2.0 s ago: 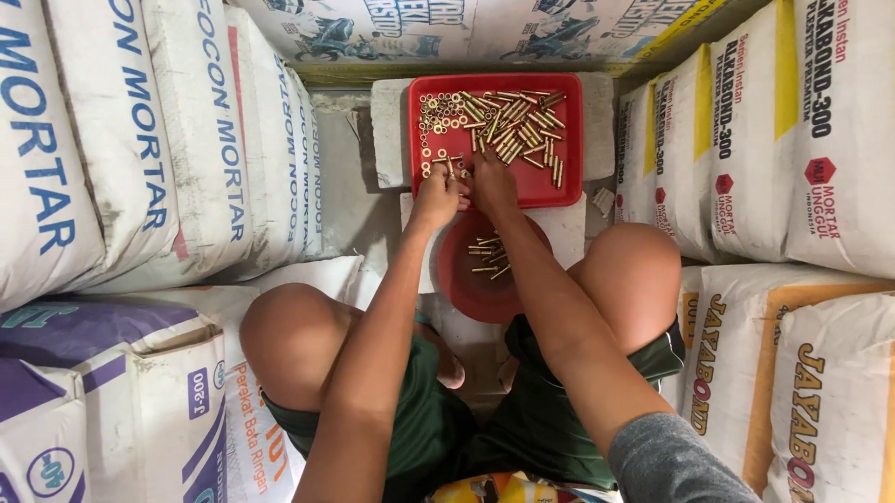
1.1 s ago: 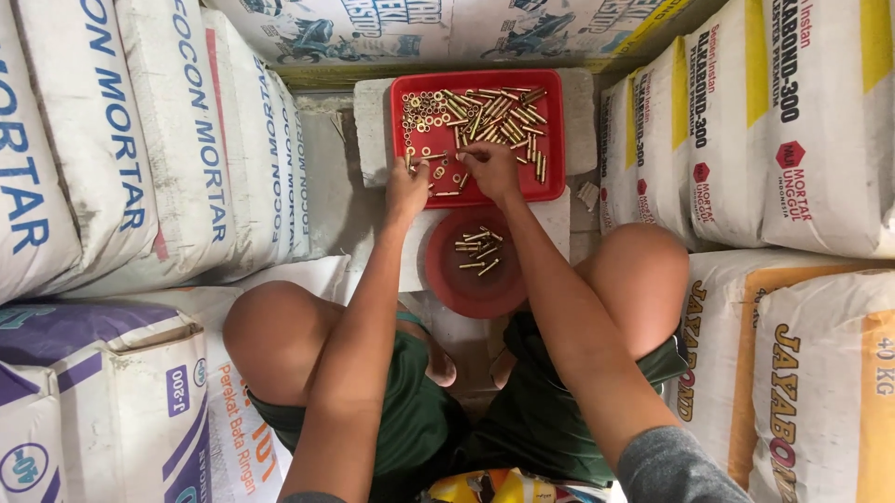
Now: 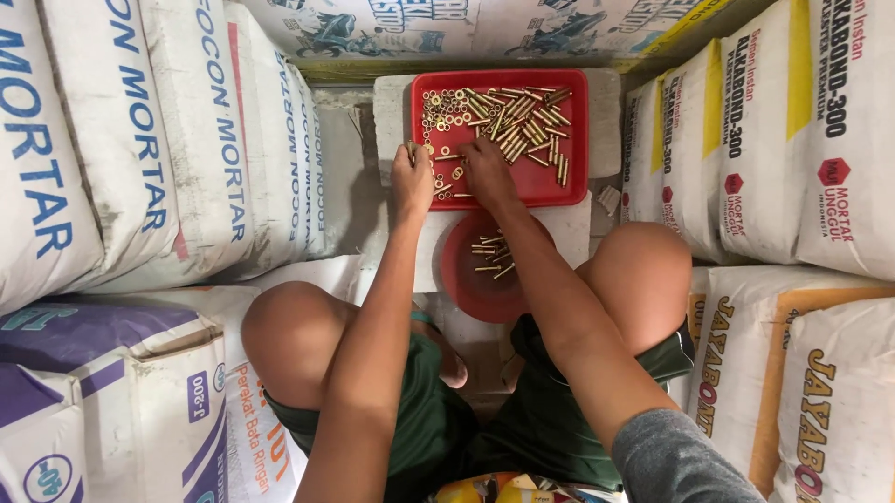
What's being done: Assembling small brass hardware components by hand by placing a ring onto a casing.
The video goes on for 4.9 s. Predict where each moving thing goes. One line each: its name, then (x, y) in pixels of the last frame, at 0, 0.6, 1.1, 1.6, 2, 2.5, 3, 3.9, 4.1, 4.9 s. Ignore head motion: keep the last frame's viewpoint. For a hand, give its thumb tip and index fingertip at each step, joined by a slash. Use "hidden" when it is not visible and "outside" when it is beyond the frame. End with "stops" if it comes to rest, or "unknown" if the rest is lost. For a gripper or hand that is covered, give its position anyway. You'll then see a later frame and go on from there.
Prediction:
brass sleeve anchor bolt: (411, 148) (408, 152) (451, 153) (489, 202) (484, 220) (471, 220) (493, 210) (513, 219) (521, 226) (520, 229)
small brass washer ring: hidden hidden hidden hidden hidden (486, 263) hidden hidden hidden (533, 240)
left hand: (425, 149)/(428, 160) (420, 150)/(424, 163) (467, 160)/(468, 163) (496, 219)/(501, 217) (490, 232)/(492, 225) (464, 195)/(477, 202) (501, 208)/(526, 212) (512, 235)/(509, 239) (516, 246)/(516, 249) (515, 246)/(519, 245)
right hand: (467, 163)/(459, 150) (443, 180)/(444, 173) (500, 148)/(483, 139) (568, 227)/(541, 216) (515, 247)/(505, 245) (497, 270)/(495, 269) (502, 266)/(499, 265) (554, 233)/(555, 227) (554, 225)/(554, 218) (543, 244)/(545, 244)

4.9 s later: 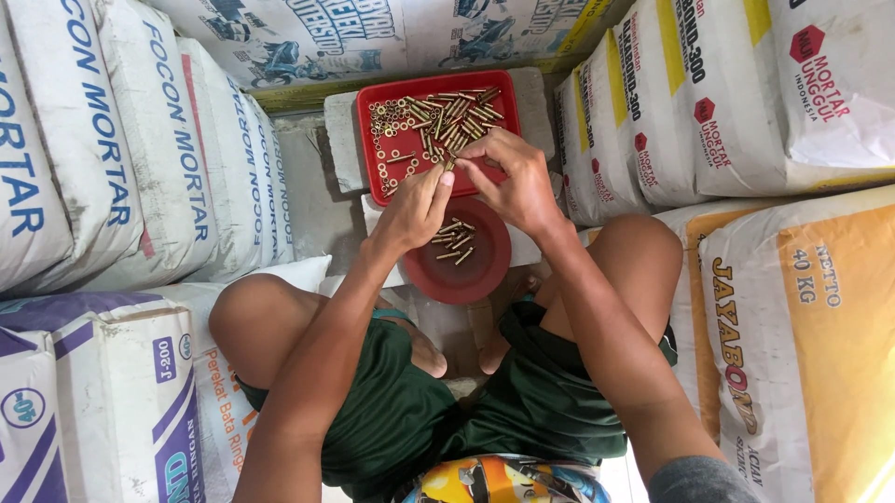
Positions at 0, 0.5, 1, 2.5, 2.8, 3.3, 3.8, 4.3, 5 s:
small brass hex nut: hidden hidden hidden (477, 140) (461, 159) (459, 166) (456, 167) (463, 162) (467, 168)
left hand: (446, 178)/(454, 183) (441, 177)/(456, 163) (447, 178)/(461, 164) (449, 186)/(456, 188) (447, 188)/(454, 194) (448, 189)/(448, 200) (447, 190)/(453, 194) (447, 191)/(449, 200) (451, 192)/(445, 204)
right hand: (461, 162)/(461, 160) (456, 164)/(454, 164) (456, 169)/(458, 152) (488, 142)/(475, 115) (469, 161)/(453, 138) (470, 167)/(455, 158) (466, 163)/(456, 152) (477, 161)/(461, 150) (479, 143)/(474, 172)

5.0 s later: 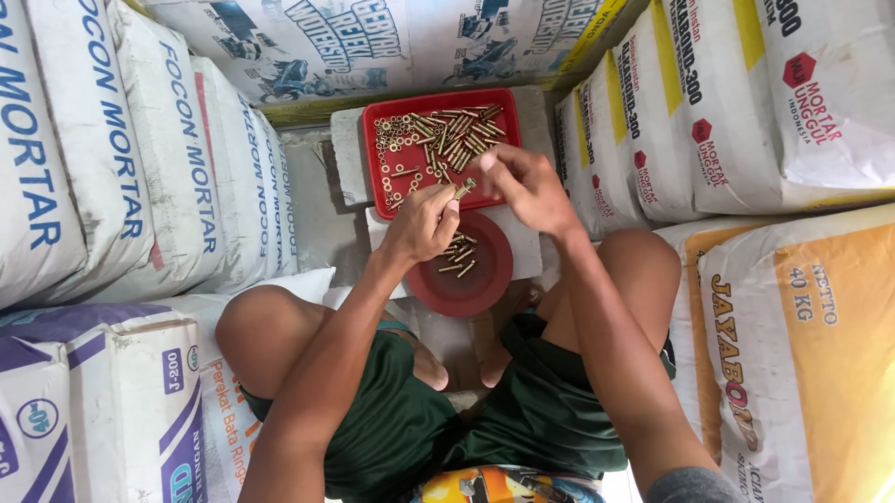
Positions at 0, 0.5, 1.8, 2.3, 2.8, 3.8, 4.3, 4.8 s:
brass sleeve anchor bolt: (463, 190) (466, 193) (451, 172) (454, 173) (450, 173) (454, 188) (450, 191) (450, 198)
left hand: (456, 206)/(450, 217) (457, 206)/(450, 219) (420, 154)/(451, 180) (437, 161)/(441, 183) (433, 167)/(438, 186) (454, 194)/(448, 195) (446, 197)/(445, 198) (438, 200)/(446, 201)
right hand: (483, 158)/(478, 186) (477, 181)/(488, 195) (471, 188)/(472, 170) (468, 179)/(474, 185) (467, 179)/(465, 178) (471, 165)/(482, 199) (472, 178)/(476, 205) (458, 185)/(463, 213)

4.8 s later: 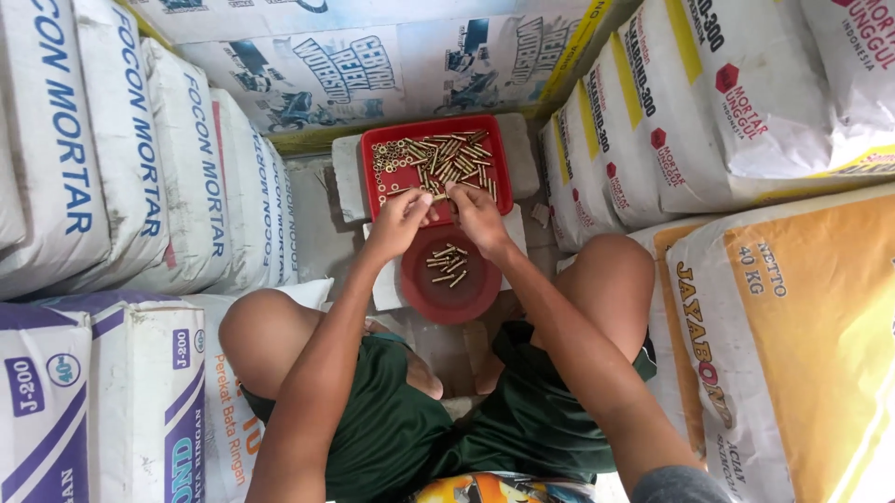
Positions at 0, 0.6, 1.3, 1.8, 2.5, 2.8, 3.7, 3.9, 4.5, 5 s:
brass sleeve anchor bolt: (439, 197) (444, 250) hidden hidden hidden hidden hidden hidden hidden hidden
brass sleeve anchor bolt: hidden hidden hidden hidden (457, 168) (429, 161) (411, 162) (405, 156) (402, 148) (380, 130)
left hand: (429, 199)/(436, 201) (437, 253)/(437, 250) (470, 196)/(472, 191) (466, 195)/(467, 190) (456, 178)/(458, 162) (433, 173)/(436, 159) (403, 158)/(410, 146) (400, 153)/(407, 140) (402, 149)/(416, 144) (381, 142)/(388, 131)
right hand: (446, 184)/(450, 209) (454, 238)/(460, 256) (483, 185)/(484, 168) (486, 191)/(486, 180) (457, 166)/(462, 155) (435, 155)/(437, 149) (428, 174)/(428, 168) (422, 172)/(422, 165) (415, 167)/(423, 164) (390, 154)/(397, 154)

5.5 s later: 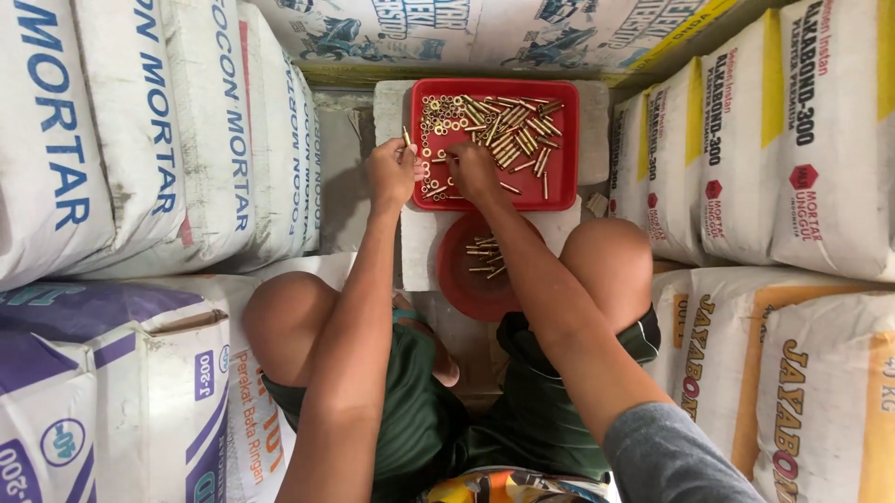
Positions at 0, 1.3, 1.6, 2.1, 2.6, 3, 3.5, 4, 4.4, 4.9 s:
brass sleeve anchor bolt: (407, 137) (412, 131) (417, 128) (421, 128) (452, 136) (475, 198) (488, 210) (504, 203) (496, 199) (512, 225)
left hand: (416, 148)/(418, 145) (419, 142)/(422, 138) (419, 141)/(424, 138) (423, 138)/(428, 135) (455, 150)/(459, 147) (476, 209)/(481, 200) (491, 225)/(496, 214) (513, 218)/(518, 213) (508, 214)/(509, 210) (512, 247)/(517, 242)
right hand: (450, 159)/(445, 152) (456, 150)/(447, 155) (433, 181)/(435, 176) (436, 179)/(440, 176) (502, 152)/(502, 163) (568, 179)/(558, 189) (534, 207)/(526, 212) (519, 213)/(517, 213) (543, 207)/(521, 202) (556, 214)/(536, 192)

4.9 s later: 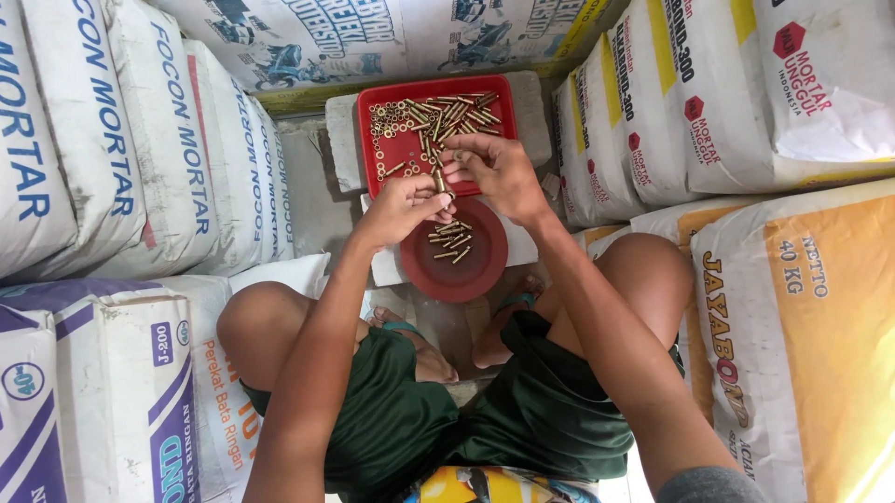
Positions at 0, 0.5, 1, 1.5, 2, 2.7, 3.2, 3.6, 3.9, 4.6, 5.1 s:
brass sleeve anchor bolt: (439, 180) (442, 189) (439, 189) (437, 184) (424, 168) (435, 174) (440, 174) (438, 172) (442, 179) (437, 185) (436, 174)
small brass washer ring: (442, 163) (440, 174) (437, 177) (434, 175) (421, 159) (435, 165) (441, 166) (440, 167) hidden hidden hidden
small brass hex nut: hidden hidden hidden hidden (435, 177) (447, 153) (446, 154) (439, 160) stops
left hand: (442, 199)/(449, 196) (442, 204)/(447, 205) (439, 202)/(447, 198) (438, 198)/(445, 196) (429, 181)/(438, 173) (435, 187)/(445, 185) (436, 188)/(447, 188) (435, 185)/(446, 189) (438, 192)/(448, 189) (431, 198)/(435, 192) (433, 182)/(437, 189)
right hand: (468, 157)/(448, 142) (448, 175)/(437, 169) (442, 188)/(437, 163) (443, 172)/(437, 162) (441, 187)/(436, 171) (458, 161)/(451, 147) (457, 159)/(451, 145) (452, 165)/(445, 152) (454, 175)/(445, 159) (451, 184)/(447, 175) (450, 170)/(446, 158)

